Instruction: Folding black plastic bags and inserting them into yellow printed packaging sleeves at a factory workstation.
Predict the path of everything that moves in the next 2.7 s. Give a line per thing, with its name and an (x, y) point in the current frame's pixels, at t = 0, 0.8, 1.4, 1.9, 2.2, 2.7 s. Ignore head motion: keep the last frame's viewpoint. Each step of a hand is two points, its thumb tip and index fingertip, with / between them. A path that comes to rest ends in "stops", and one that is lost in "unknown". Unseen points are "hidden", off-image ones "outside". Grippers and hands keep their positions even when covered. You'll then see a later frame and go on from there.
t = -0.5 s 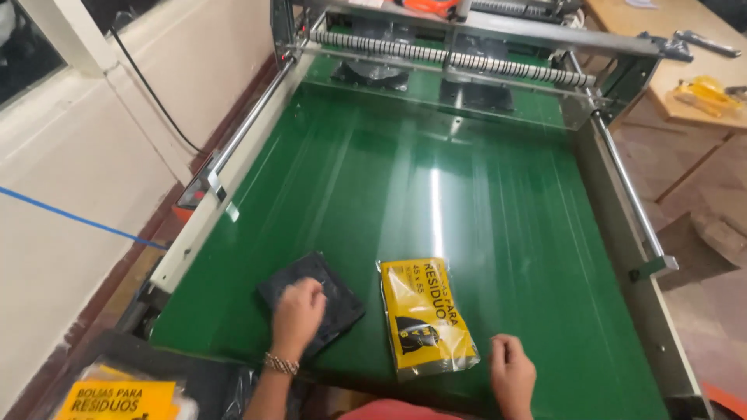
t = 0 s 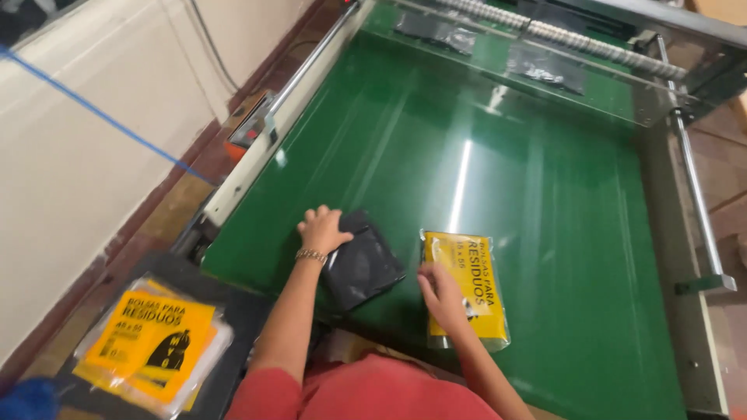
folded black plastic bags: (356, 261) (365, 265) (375, 265) (313, 300) (179, 357) (186, 351)
yellow printed packaging sleeve: (152, 341) (152, 341) (147, 344) (117, 339) (78, 348) outside
left hand: (351, 237)/(341, 216) (321, 242)/(320, 243) (199, 345)/(196, 349) (131, 356)/(143, 361) (72, 367)/(80, 363) (1, 311)/(26, 306)
right hand: (419, 278)/(420, 274) (364, 244)/(377, 237) (374, 248)/(384, 247) (316, 275)/(318, 266) (174, 328)/(185, 309) (198, 328)/(204, 314)

